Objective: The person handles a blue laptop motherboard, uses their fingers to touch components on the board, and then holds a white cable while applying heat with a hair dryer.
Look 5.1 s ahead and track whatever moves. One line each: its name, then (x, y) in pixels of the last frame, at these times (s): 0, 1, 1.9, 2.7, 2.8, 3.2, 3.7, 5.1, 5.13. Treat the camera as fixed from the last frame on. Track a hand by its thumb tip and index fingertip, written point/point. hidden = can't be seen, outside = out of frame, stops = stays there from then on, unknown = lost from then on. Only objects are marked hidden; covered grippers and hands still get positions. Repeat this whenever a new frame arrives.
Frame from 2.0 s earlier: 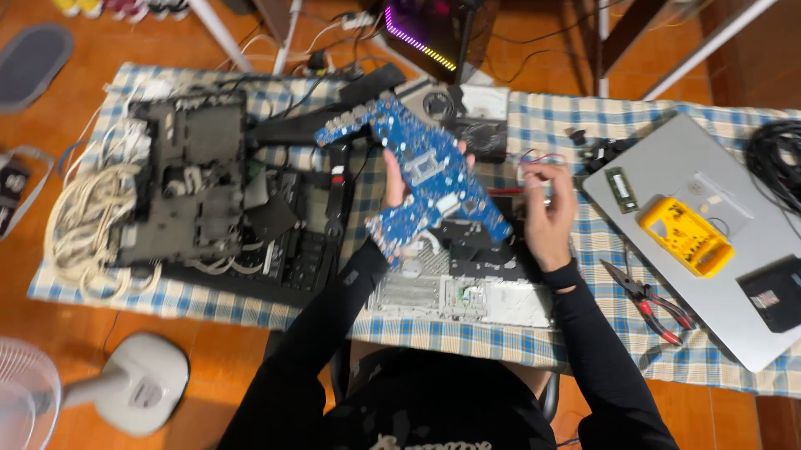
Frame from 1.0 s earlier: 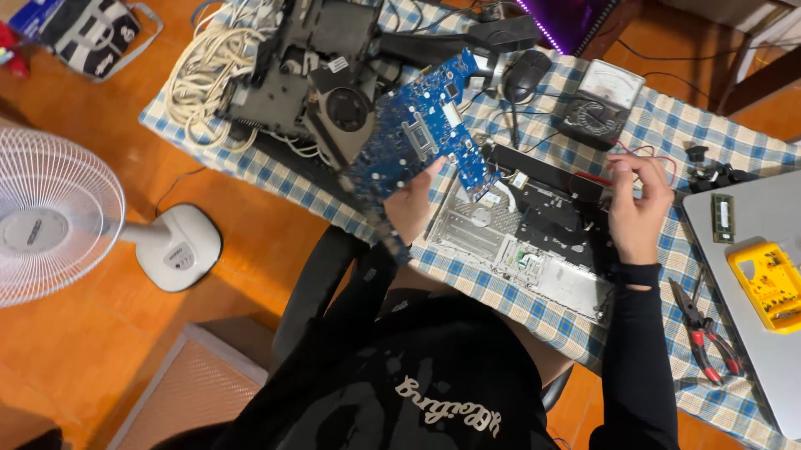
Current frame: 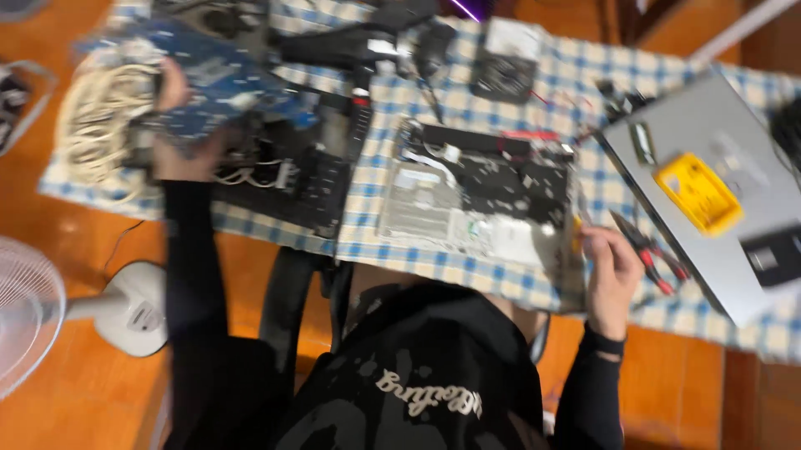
blue laptop motherboard: (200, 75) (194, 104) stops
white flat ribbon cable: (433, 165) (433, 165) (433, 165) (463, 135) (478, 133) (472, 137) (490, 110) (477, 114) (477, 115)
left hand: (159, 66)/(198, 57) (333, 151)/(327, 129) (408, 158)/(407, 147) (445, 135)/(444, 129) (457, 131)/(458, 126) (464, 129)/(468, 124) (484, 106)/(491, 94) (469, 101)/(476, 85) (469, 101)/(475, 86)
right hand: (597, 237)/(585, 233) (594, 235)/(585, 227) (584, 227)/(577, 220) (466, 150)/(471, 110) (471, 139)/(477, 109) (478, 136)/(477, 125) (499, 113)/(498, 97) (495, 119)/(497, 110) (494, 120)/(496, 111)

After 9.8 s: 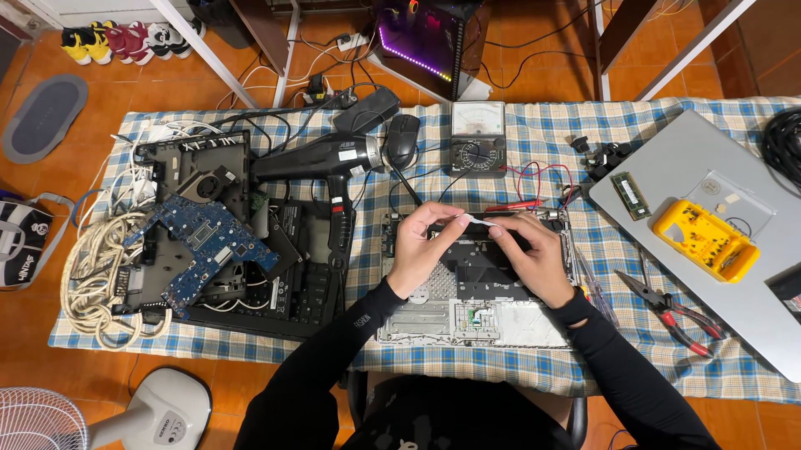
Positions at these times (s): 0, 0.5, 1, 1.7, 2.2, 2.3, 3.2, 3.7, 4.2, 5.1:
white flat ribbon cable: (477, 221) (477, 221) (475, 219) (474, 219) (475, 218) (476, 219) (481, 229) (484, 228) (486, 227) (488, 236)
left hand: (464, 224)/(462, 215) (463, 224)/(462, 214) (460, 221)/(462, 211) (459, 221)/(461, 212) (460, 221)/(462, 213) (461, 222)/(462, 214) (473, 234)/(472, 224) (472, 232)/(478, 219) (472, 236)/(476, 226) (482, 243)/(484, 230)

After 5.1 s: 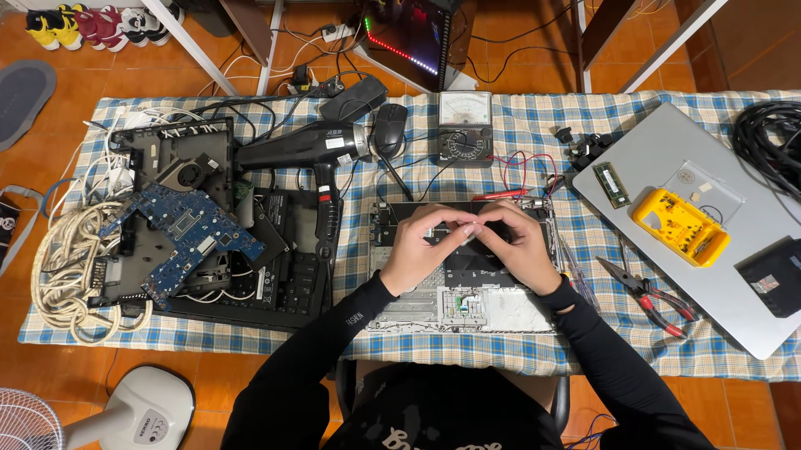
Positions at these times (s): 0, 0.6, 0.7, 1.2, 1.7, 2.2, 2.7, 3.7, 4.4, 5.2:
white flat ribbon cable: (474, 225) (476, 224) (477, 224) (473, 218) (558, 161) (561, 158) (538, 166) (531, 173) (520, 177) (469, 210)
left hand: (468, 231)/(470, 219) (471, 232)/(469, 223) (472, 232)/(468, 224) (464, 231)/(463, 217) (381, 246)/(376, 228) (329, 290)/(317, 273) (342, 324)/(340, 307) (327, 335)/(324, 316) (410, 250)/(412, 228) (455, 209)/(459, 201)
right hand: (475, 231)/(476, 223) (480, 228)/(479, 221) (480, 228)/(480, 220) (480, 226)/(480, 219) (562, 173)/(560, 171) (567, 170)/(564, 167) (544, 178)/(540, 175) (539, 185)/(535, 181) (530, 190)/(524, 183) (481, 223)/(477, 202)

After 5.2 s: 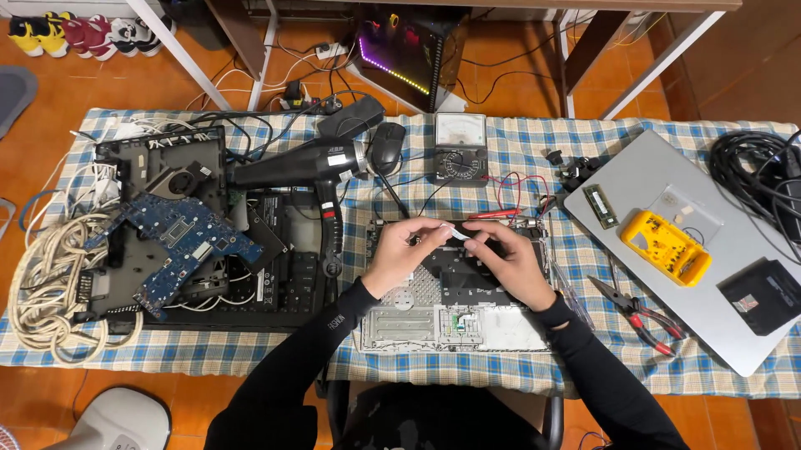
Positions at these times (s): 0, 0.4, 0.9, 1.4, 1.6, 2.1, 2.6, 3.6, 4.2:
left hand: (445, 234)/(448, 226) (436, 229)/(445, 224) (438, 231)/(441, 223) (438, 231)/(434, 228) (439, 231)/(434, 228) (438, 232)/(438, 226) (438, 230)/(442, 218) (444, 241)/(445, 215) (450, 253)/(453, 239)

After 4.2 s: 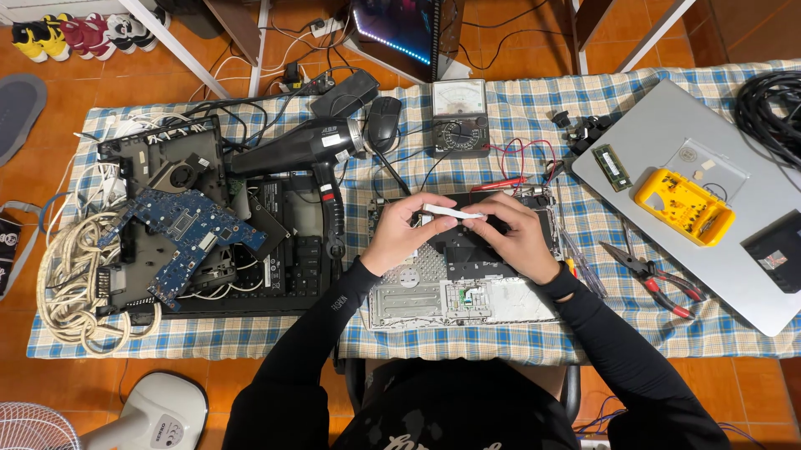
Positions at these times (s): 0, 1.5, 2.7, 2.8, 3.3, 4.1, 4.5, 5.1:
white flat ribbon cable: (451, 212) (443, 211) (463, 214) (461, 214) (462, 227) (459, 218) stops
left hand: (451, 224)/(453, 209) (440, 212)/(440, 214) (444, 219)/(438, 215) (446, 221)/(445, 208) (453, 231)/(464, 223) (450, 226)/(456, 213) (450, 227)/(451, 221) (449, 225)/(450, 218)
right hand: (468, 225)/(467, 211) (465, 237)/(463, 214) (486, 207)/(479, 212) (485, 209)/(479, 212) (468, 231)/(466, 224) (469, 225)/(470, 220) stops

